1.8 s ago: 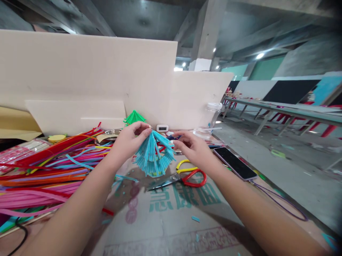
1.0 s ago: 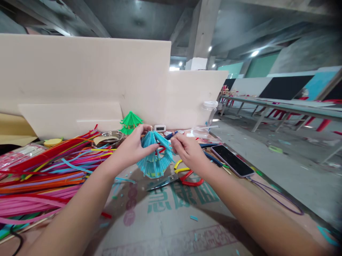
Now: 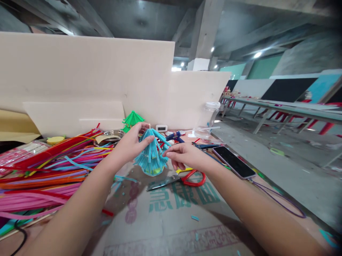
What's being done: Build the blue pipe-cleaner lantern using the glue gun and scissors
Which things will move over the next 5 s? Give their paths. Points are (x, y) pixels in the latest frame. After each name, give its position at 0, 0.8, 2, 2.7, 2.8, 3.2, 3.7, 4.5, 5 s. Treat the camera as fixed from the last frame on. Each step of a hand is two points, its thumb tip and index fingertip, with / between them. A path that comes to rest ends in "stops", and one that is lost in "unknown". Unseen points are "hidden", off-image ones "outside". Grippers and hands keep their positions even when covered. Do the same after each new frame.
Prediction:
left hand: (154, 136)/(151, 128) (155, 138)/(152, 129) (157, 144)/(154, 128) (156, 142)/(154, 128) (157, 140)/(154, 128) (158, 143)/(154, 128) (155, 140)/(153, 129) (152, 138)/(153, 130) (152, 138)/(153, 129)
right hand: (164, 155)/(164, 160) (156, 159)/(156, 168) (156, 160)/(155, 167) (156, 159)/(157, 167) (156, 160)/(157, 167) stops

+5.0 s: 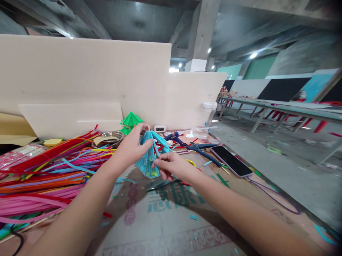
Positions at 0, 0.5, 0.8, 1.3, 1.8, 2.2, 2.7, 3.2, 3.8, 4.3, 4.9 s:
left hand: (150, 139)/(150, 130) (149, 138)/(150, 130) (151, 139)/(149, 129) (152, 139)/(150, 129) (154, 150)/(151, 128) (154, 150)/(150, 128) (154, 151)/(152, 128) (154, 152)/(153, 129) (153, 142)/(155, 129) (140, 128)/(142, 130) (152, 143)/(147, 125)
right hand: (153, 162)/(153, 168) (152, 162)/(153, 169) (153, 161)/(154, 168) (153, 160)/(157, 169) (153, 160)/(158, 168) (158, 154)/(160, 159) (158, 155)/(163, 163) (158, 155)/(167, 167) (164, 148)/(165, 156) (163, 149)/(165, 153) (158, 153)/(161, 158)

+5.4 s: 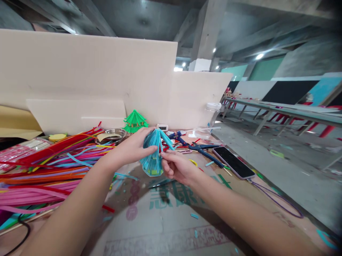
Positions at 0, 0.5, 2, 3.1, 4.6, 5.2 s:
blue pipe-cleaner lantern: (155, 152) (155, 152) (156, 151) (156, 152) (145, 155) (147, 155)
scissors with red and yellow handles: (174, 179) (174, 179) (174, 179) (178, 174) (178, 166) (178, 166)
left hand: (157, 147)/(159, 130) (158, 147)/(160, 131) (156, 145)/(156, 127) (156, 138)/(157, 125) (150, 127)/(152, 130) (153, 128)/(153, 132)
right hand: (161, 153)/(167, 167) (160, 153)/(167, 163) (185, 155)/(188, 155) (188, 177)/(175, 174) (183, 180)/(178, 173) (181, 180)/(177, 171)

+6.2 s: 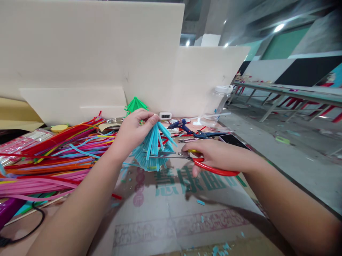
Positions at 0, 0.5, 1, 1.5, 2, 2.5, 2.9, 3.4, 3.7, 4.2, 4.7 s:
blue pipe-cleaner lantern: (153, 146) (153, 146) (151, 143) (150, 142) (149, 143) (149, 142) (148, 141) (150, 143) stops
scissors with red and yellow handles: (190, 158) (189, 156) (185, 160) (178, 167) (188, 167) stops
long light-blue pipe cleaner: (130, 165) (130, 165) (130, 165) (130, 165) (130, 165) (129, 170) (127, 176) (206, 117) (237, 141) (239, 148) (187, 149)
left hand: (158, 116)/(159, 121) (159, 116)/(160, 121) (151, 113)/(153, 117) (149, 113)/(152, 114) (150, 115)/(151, 115) (150, 115)/(151, 115) (148, 114)/(149, 115) (153, 115)/(152, 115) (153, 116)/(150, 114) stops
right hand: (192, 166)/(186, 159) (192, 164)/(186, 162) (190, 168)/(182, 163) (187, 170)/(172, 163) (142, 195)/(144, 193) (135, 176)/(134, 176) (141, 179)/(141, 176) (260, 99)/(249, 96) (282, 76)/(279, 79) (233, 97)/(226, 99) (198, 128)/(192, 123)

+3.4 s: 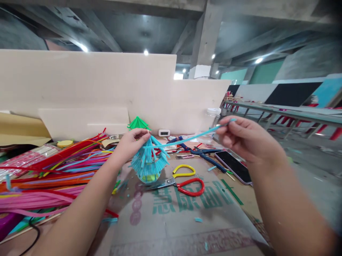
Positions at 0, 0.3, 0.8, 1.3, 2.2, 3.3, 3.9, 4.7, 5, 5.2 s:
long light-blue pipe cleaner: (193, 137) (218, 157) (221, 163) (183, 165) (196, 178) (201, 180) stops
right hand: (228, 125)/(222, 123) (240, 111)/(240, 112) (212, 123)/(209, 122) (192, 145)/(187, 140) (175, 150)/(175, 145) (153, 165)/(155, 171) (152, 163)/(156, 168) (151, 165)/(150, 172) stops

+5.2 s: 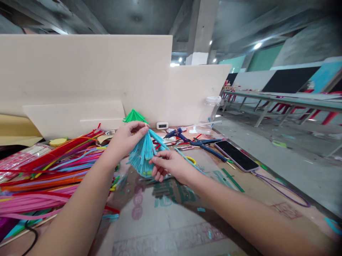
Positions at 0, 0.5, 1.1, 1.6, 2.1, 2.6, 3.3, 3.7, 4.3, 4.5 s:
left hand: (150, 128)/(150, 129) (150, 128)/(149, 129) (148, 127)/(147, 129) (149, 127)/(148, 129) (149, 127)/(149, 128) (150, 127)/(149, 128) (153, 139)/(150, 129) stops
right hand: (150, 159)/(150, 165) (151, 160)/(151, 165) (150, 163)/(151, 167) (153, 166)/(152, 169) stops

